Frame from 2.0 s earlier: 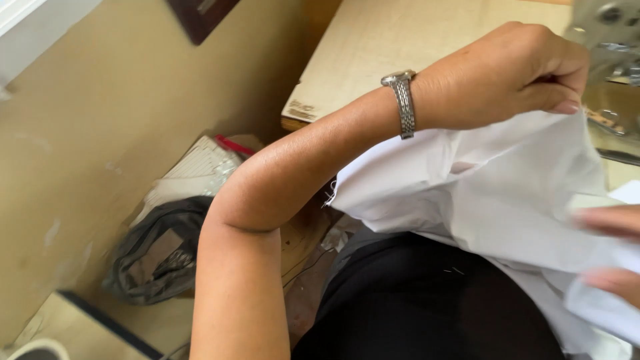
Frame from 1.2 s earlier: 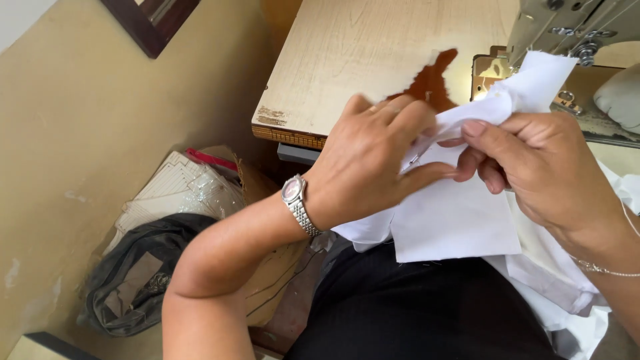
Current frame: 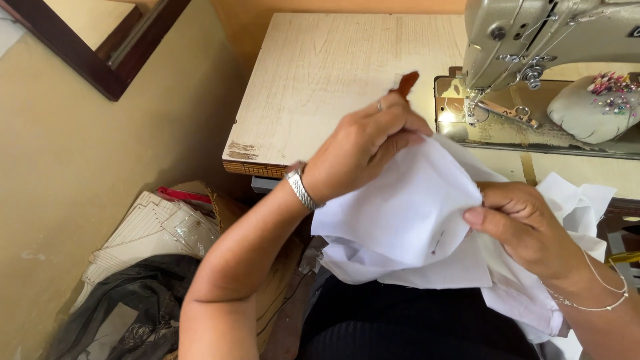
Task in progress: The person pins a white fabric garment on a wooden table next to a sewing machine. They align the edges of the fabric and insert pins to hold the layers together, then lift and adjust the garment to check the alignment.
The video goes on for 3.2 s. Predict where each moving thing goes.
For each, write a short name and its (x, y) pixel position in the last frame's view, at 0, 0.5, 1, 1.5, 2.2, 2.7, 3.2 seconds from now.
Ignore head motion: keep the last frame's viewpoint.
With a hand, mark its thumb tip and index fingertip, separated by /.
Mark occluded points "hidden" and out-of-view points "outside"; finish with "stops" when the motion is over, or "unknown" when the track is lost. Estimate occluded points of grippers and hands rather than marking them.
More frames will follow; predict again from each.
white fabric garment: (435, 220) (436, 198) (438, 192) (486, 203) (496, 205) (480, 210) (476, 200)
left hand: (416, 134)/(424, 130) (442, 83)/(439, 89) (433, 72)/(431, 78) (433, 94)/(436, 94) (463, 98)/(470, 92) (455, 135)/(472, 108) (437, 123)/(445, 106)
right hand: (467, 213)/(466, 235) (466, 187)/(467, 171) (443, 201)/(429, 185) (564, 184)/(539, 173) (609, 186)/(565, 164) (562, 180)/(561, 186) (532, 206)/(536, 180)

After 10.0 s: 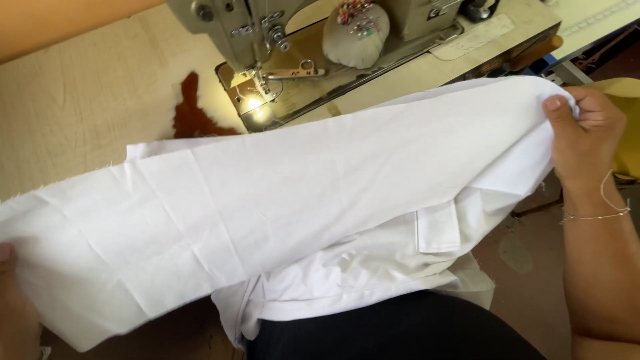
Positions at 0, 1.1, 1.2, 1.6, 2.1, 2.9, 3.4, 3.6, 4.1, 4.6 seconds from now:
white fabric garment: (310, 205) (259, 214) (257, 215) (241, 234) (209, 248) (244, 263) (232, 280) (231, 286) (263, 274) (288, 230)
left hand: (9, 245)/(30, 243) (121, 213)/(109, 220) (126, 212)/(115, 219) (123, 245)/(123, 247) (80, 272)/(75, 276) (139, 255)/(141, 257) (140, 230)/(118, 244) (114, 268)/(109, 265) (134, 292)/(125, 309) (120, 285)/(121, 303)

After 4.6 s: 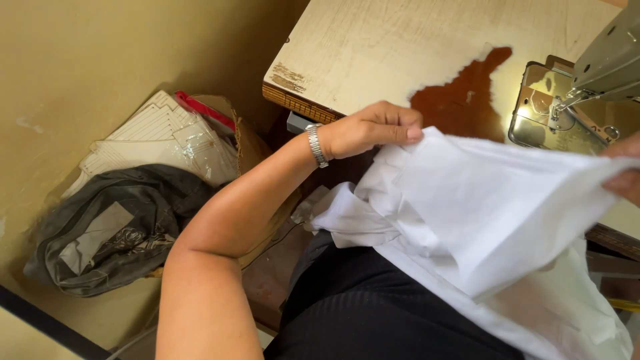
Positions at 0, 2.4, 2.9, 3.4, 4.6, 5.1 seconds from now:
white fabric garment: (490, 220) hidden hidden (483, 217) (514, 221) (519, 225)
small gray drawer: (300, 124) (323, 140) (324, 141) (322, 138) (360, 114) (360, 114)
left hand: (420, 134)/(393, 144) (352, 162)/(331, 132) (325, 164)/(319, 162) (355, 161)/(348, 149) (490, 133)/(484, 103) (499, 109)/(510, 104)

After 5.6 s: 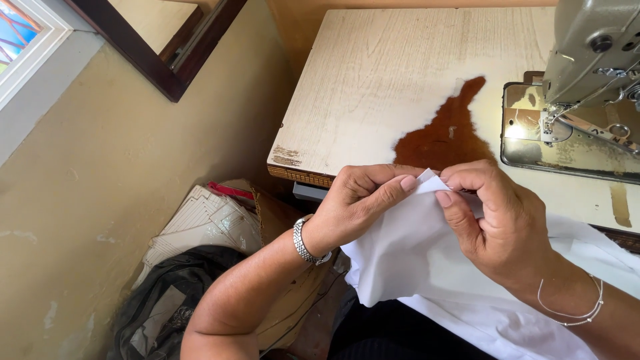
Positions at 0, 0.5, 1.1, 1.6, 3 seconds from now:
left hand: (410, 181)/(433, 177) (423, 202)/(434, 179) (409, 183)/(420, 196) (414, 193)/(422, 197) (407, 204)/(408, 196)
right hand: (446, 193)/(452, 185) (431, 200)/(438, 189) (438, 220)/(438, 217) (432, 214)/(441, 207) (437, 232)/(429, 194)

